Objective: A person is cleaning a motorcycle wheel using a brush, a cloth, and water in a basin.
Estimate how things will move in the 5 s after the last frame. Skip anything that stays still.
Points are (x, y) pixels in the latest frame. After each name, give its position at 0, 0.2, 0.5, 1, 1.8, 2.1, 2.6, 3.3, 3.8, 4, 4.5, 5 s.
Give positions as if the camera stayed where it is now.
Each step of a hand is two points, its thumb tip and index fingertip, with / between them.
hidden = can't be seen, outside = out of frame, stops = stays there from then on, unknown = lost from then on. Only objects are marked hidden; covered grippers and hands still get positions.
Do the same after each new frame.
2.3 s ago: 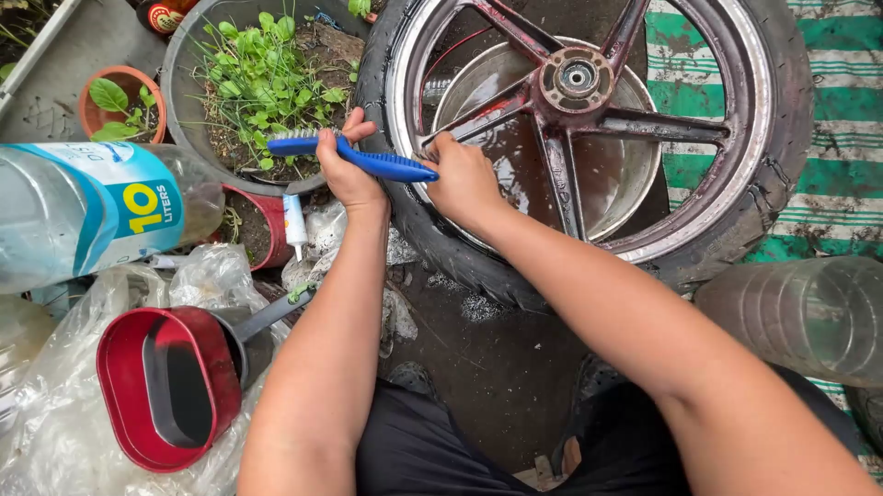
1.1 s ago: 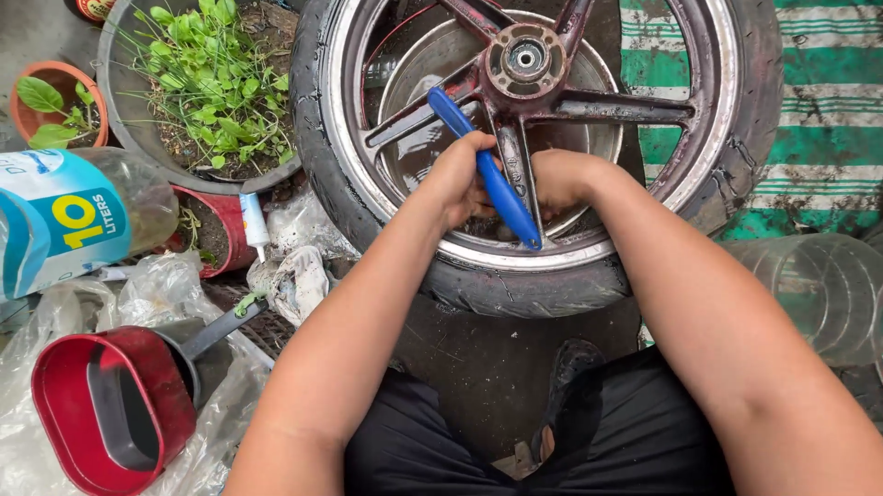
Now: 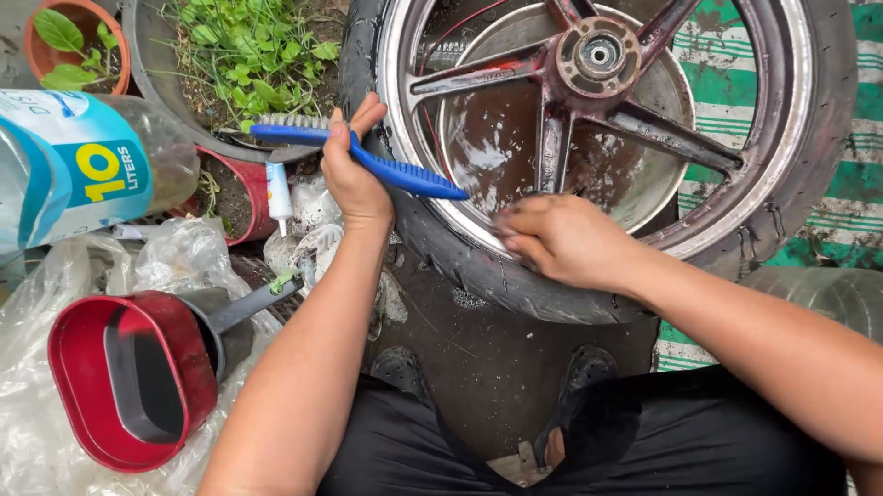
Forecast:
blue scrub brush: (359, 154) (348, 147) (347, 137) (336, 108) (340, 97) (339, 92) (338, 91) (395, 156) (322, 64) (376, 122) (511, 155) (478, 151)
stained cloth rag: hidden (545, 181) (528, 185) (515, 185) (570, 228) (562, 206) (561, 205) (593, 203) (541, 234) (500, 231) (509, 213) (592, 194)
five-spoke motorcycle wheel: (597, 58) (598, 56) (597, 56) (595, 59) (599, 62) (597, 62) (599, 59) (596, 51) (590, 69) (590, 70) stops
left hand: (332, 132)/(384, 110) (315, 126)/(364, 96) (314, 116)/(365, 91) (314, 86)/(361, 76) (329, 75)/(369, 68) (329, 71)/(368, 63) (333, 73)/(359, 66) (400, 141)/(371, 123) (325, 47)/(338, 37) (380, 101)/(410, 112) (533, 129)/(508, 139) (508, 114)/(488, 131)
right hand: (507, 244)/(495, 230) (440, 168)/(429, 177) (497, 250)/(481, 223) (466, 248)/(455, 212) (606, 263)/(594, 237) (508, 240)/(523, 246) (487, 253)/(511, 244) (564, 283)/(560, 260) (578, 277)/(548, 270) (514, 230)/(494, 241) (649, 162)/(622, 173) (623, 181)/(612, 179)

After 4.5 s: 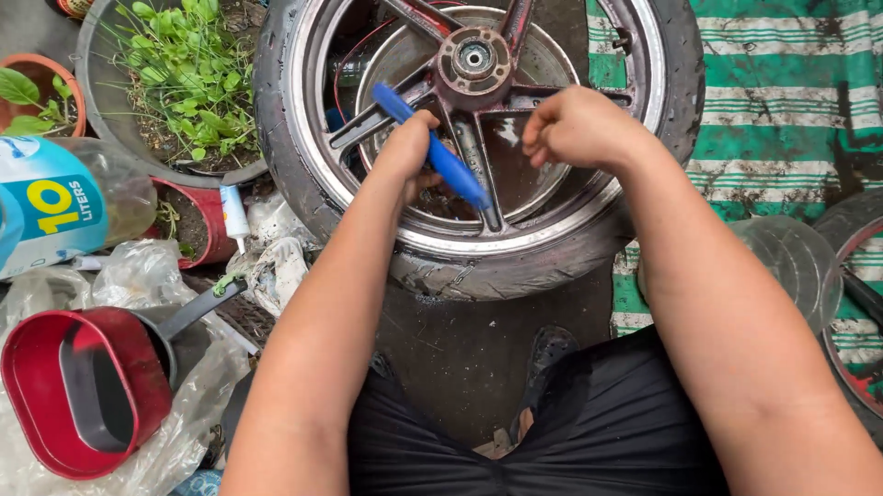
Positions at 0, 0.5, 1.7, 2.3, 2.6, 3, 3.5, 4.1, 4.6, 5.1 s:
blue scrub brush: (432, 146) (385, 140) (292, 62) (189, 43) (310, 151) (313, 146) (291, 117) (292, 87) (442, 141) (425, 155)
stained cloth rag: (439, 200) (513, 175) (512, 180) (458, 225) (559, 169) (412, 208) (414, 214) (485, 179) (519, 105) (533, 115)
five-spoke motorcycle wheel: (473, 61) (473, 61) (481, 44) (467, 54) (471, 51) (476, 43) stops
left hand: (443, 119)/(431, 133) (399, 102)/(398, 124) (308, 112)/(294, 107) (245, 65)/(241, 82) (309, 140)/(335, 162) (313, 135)/(328, 125) (298, 107)/(306, 113) (317, 95)/(317, 119) (447, 127)/(464, 142) (424, 134)/(450, 137)
right hand: (548, 136)/(528, 149) (537, 159)/(530, 159) (511, 233)/(507, 225) (465, 233)/(450, 216) (608, 150)/(596, 162) (411, 203)/(418, 200) (413, 221)/(424, 211) (510, 173)/(492, 160) (515, 122)/(520, 108) (542, 133)/(521, 108)

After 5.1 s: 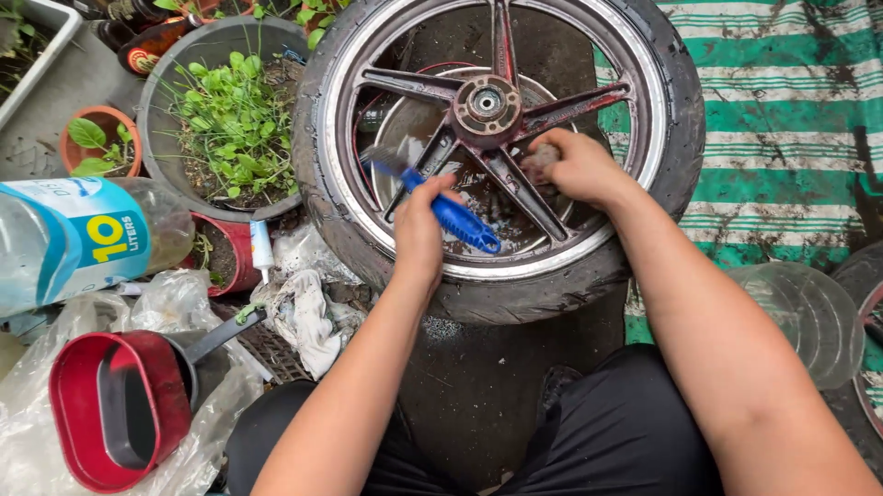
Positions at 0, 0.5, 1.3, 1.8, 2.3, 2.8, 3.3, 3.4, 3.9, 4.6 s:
blue scrub brush: (436, 201) (359, 225) (319, 174) (308, 167) (440, 181) (522, 247) (539, 287) (520, 284) (482, 276) (470, 271)
stained cloth rag: (539, 163) (539, 229) (456, 261) (512, 233) (576, 168) stops
five-spoke motorcycle wheel: (486, 105) (477, 99) (480, 103) (481, 102) (478, 104) (497, 124) (492, 105) (492, 108) (506, 116) (503, 112)
left hand: (435, 183)/(460, 185) (362, 215)/(370, 198) (322, 163)/(340, 153) (309, 158)/(329, 148) (457, 186)/(470, 170) (325, 160)/(296, 153) (334, 149)/(296, 162) (338, 157)/(300, 167) (356, 165)/(311, 182) (352, 161)/(310, 179)
right hand: (549, 179)/(529, 156) (536, 230)/(524, 217) (473, 265)/(457, 263) (550, 251)/(540, 256) (463, 257)/(467, 189) (556, 274)/(560, 243) (553, 288)/(582, 294) (530, 286)/(555, 286) (489, 281)/(517, 283) (478, 276)/(500, 280)

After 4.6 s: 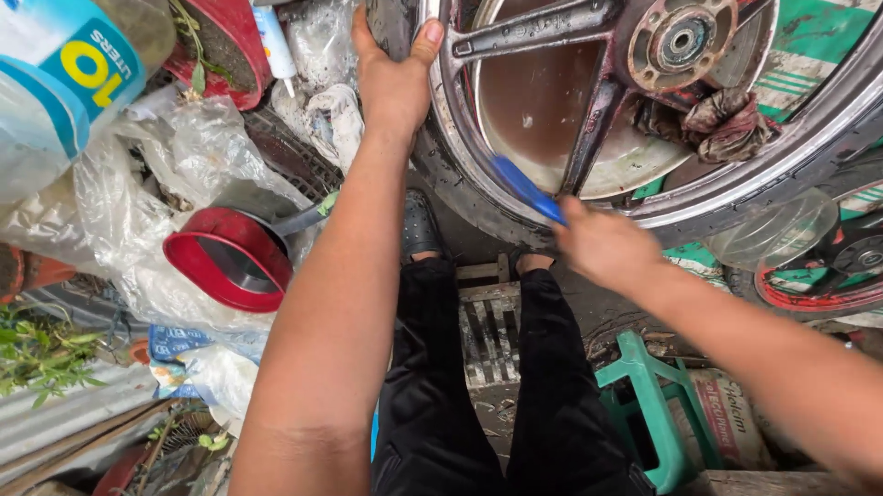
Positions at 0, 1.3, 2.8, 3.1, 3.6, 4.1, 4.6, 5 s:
blue scrub brush: (549, 208) (486, 163) (490, 173) (507, 184) (490, 186) (496, 204) (465, 135) (457, 88)
five-spoke motorcycle wheel: (682, 43) (678, 42) (666, 44) (670, 56) (672, 59) (662, 56) (668, 53) (668, 46)
left hand: (433, 26)/(355, 9) (409, 35)/(348, 1) (391, 67)/(353, 23) (396, 76)/(362, 31) (394, 68)/(365, 25) (387, 68)/(359, 24) (384, 64)/(358, 22) (386, 61)/(357, 20)
right hand: (559, 228)/(574, 222) (493, 187)/(506, 180) (488, 199)/(506, 187) (525, 218)/(513, 175) (479, 188)/(480, 137) (493, 230)/(490, 181) (464, 148)/(461, 98) (457, 123)/(457, 71)

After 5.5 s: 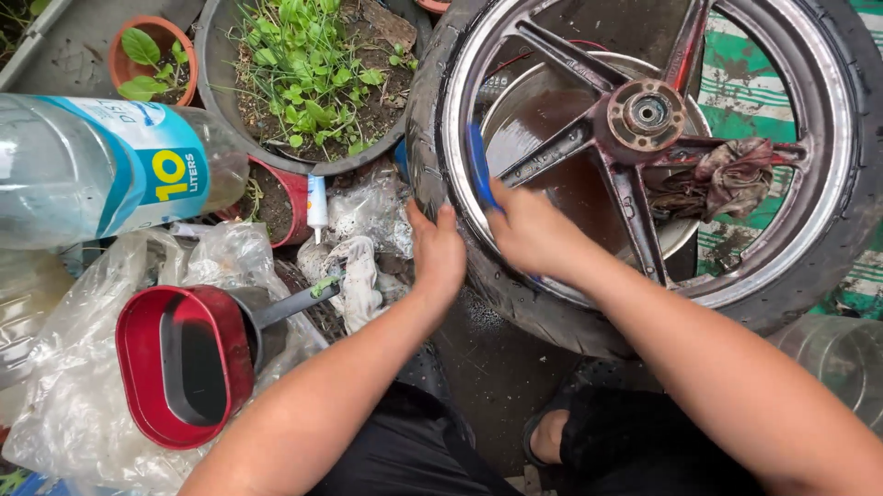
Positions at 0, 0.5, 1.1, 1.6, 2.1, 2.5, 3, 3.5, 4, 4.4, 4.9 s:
blue scrub brush: (488, 197) (486, 100) (498, 212) (495, 199) (496, 209) (510, 221) (495, 118) (500, 135) (501, 147) (489, 175) (488, 182)
five-spoke motorcycle wheel: (644, 116) (648, 120) (651, 121) (654, 119) (657, 126) stops
left hand: (443, 205)/(411, 201) (429, 144)/(404, 136) (430, 157)/(405, 146) (428, 156)/(405, 146) (444, 203)/(416, 192) (446, 189)/(415, 181) (439, 141)/(416, 119) (438, 145)/(415, 123) (436, 136)/(416, 102) (463, 303)/(459, 223) (478, 311)/(460, 240)
right hand: (492, 213)/(482, 194) (479, 112)/(485, 108) (503, 227)/(500, 214) (495, 218)/(495, 214) (494, 212)/(495, 212) (517, 236)/(495, 222) (493, 131)/(498, 119) (504, 147)/(502, 134) (510, 187)/(503, 173) (490, 183)/(490, 182) (484, 188)/(479, 186)

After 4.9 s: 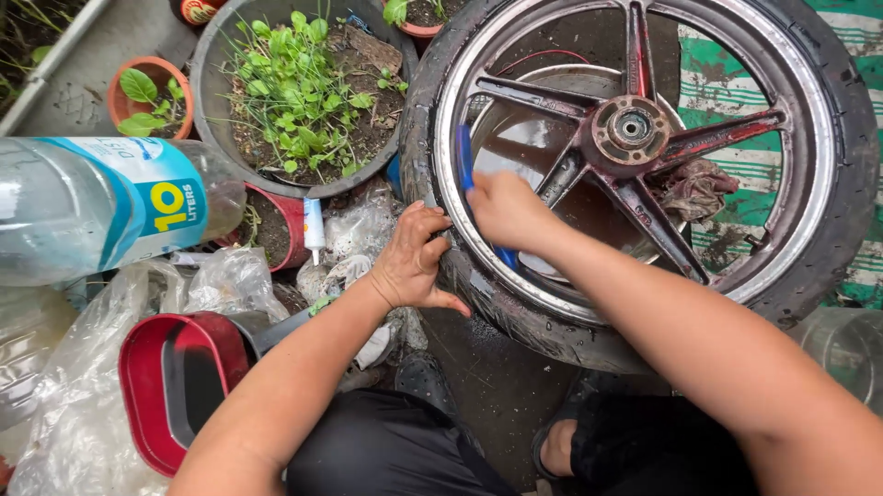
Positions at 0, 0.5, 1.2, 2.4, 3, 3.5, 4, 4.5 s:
blue scrub brush: (472, 190) (490, 223) (478, 132) (515, 249) (509, 227) (488, 186) (486, 172) (481, 142)
right hand: (469, 196)/(464, 195) (506, 241)/(493, 209) (484, 151)/(483, 129) (539, 270)/(522, 247) (528, 249)/(509, 213) (508, 207)/(495, 183) (503, 191)/(489, 163) (493, 161)/(491, 137)

